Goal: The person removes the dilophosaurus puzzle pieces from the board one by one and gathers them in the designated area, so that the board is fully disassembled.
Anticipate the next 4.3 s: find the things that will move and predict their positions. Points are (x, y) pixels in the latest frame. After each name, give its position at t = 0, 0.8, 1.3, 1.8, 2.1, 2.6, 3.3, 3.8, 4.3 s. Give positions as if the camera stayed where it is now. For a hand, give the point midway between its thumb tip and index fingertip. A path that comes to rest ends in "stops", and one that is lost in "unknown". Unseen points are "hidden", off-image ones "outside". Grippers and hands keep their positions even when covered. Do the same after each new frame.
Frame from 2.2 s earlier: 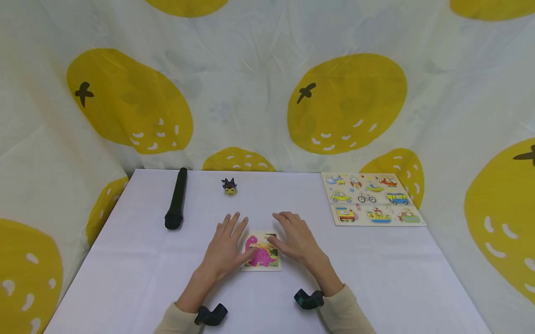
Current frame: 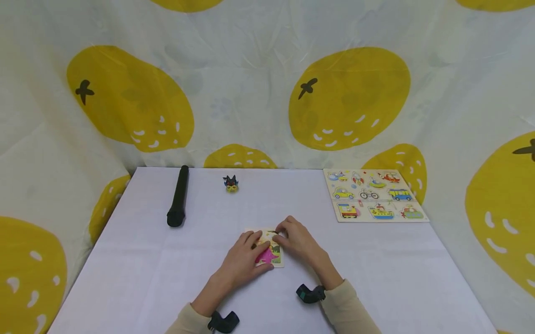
cream corner puzzle piece with dark brown mark: (274, 234) (274, 234) (274, 234) (274, 235) (274, 235) (273, 233) (287, 211) (297, 201) (299, 196)
right hand: (280, 237) (283, 232) (282, 232) (279, 234) (279, 235) (280, 231) (295, 209) (304, 199) (307, 195)

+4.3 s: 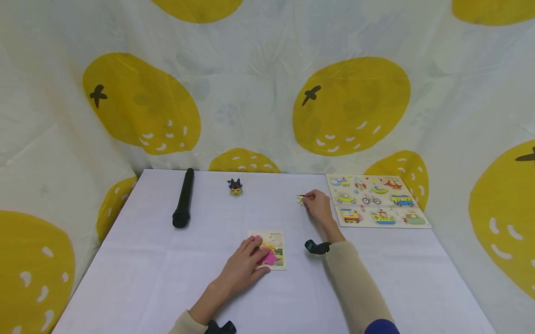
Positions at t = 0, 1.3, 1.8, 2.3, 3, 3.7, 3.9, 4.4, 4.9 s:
right hand: (310, 199) (303, 205) (291, 217) (281, 232) (278, 240) (277, 239) (276, 238) (273, 239) (272, 242)

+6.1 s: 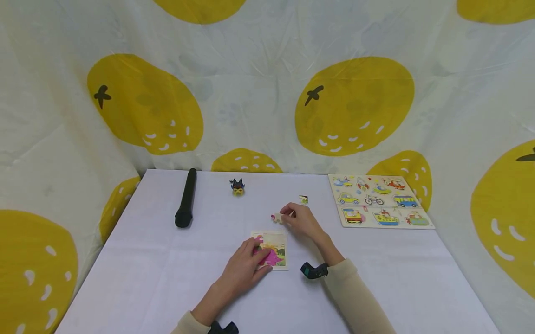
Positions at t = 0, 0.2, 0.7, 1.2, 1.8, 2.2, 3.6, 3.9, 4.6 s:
cream puzzle piece with small pink tip: (277, 218) (283, 210) (288, 198) stops
right hand: (287, 216) (293, 207) (298, 195) (298, 195) (298, 199) (299, 199) (278, 218) (272, 228) (266, 244)

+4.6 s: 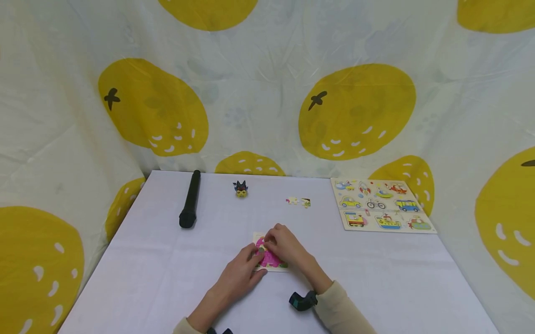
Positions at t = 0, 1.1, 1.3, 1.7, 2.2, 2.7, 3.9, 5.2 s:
puzzle piece with pink dinosaur head: (260, 241) (261, 241) (260, 240) (263, 235) (270, 222) (278, 207) (280, 203) (280, 201)
right hand: (269, 245) (268, 244) (268, 243) (272, 234) (278, 219) (287, 205) (286, 206) (288, 211)

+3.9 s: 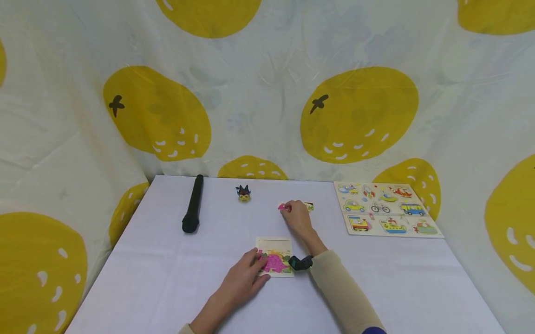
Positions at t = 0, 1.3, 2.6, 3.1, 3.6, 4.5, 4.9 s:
green and orange puzzle piece: (285, 258) (285, 258) (285, 258) (285, 258) (286, 255) (283, 250) (291, 237)
left hand: (274, 270) (274, 269) (278, 272) (278, 272) (285, 280) (285, 281) (281, 278)
right hand: (288, 210) (290, 214) (291, 255) (291, 256) (292, 255) (295, 246) (302, 234)

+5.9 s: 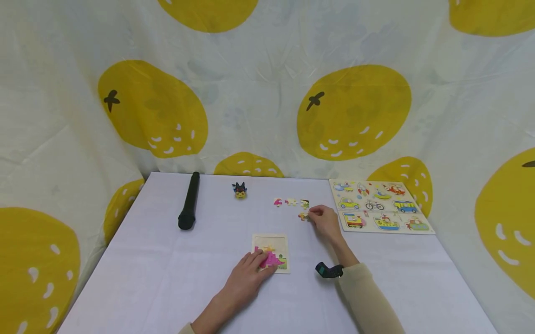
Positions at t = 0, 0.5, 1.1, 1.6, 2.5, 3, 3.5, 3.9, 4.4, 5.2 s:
right hand: (315, 213) (310, 217) (311, 215) (307, 215) (286, 232) (278, 246) (276, 252) (276, 253) (278, 251) (281, 243)

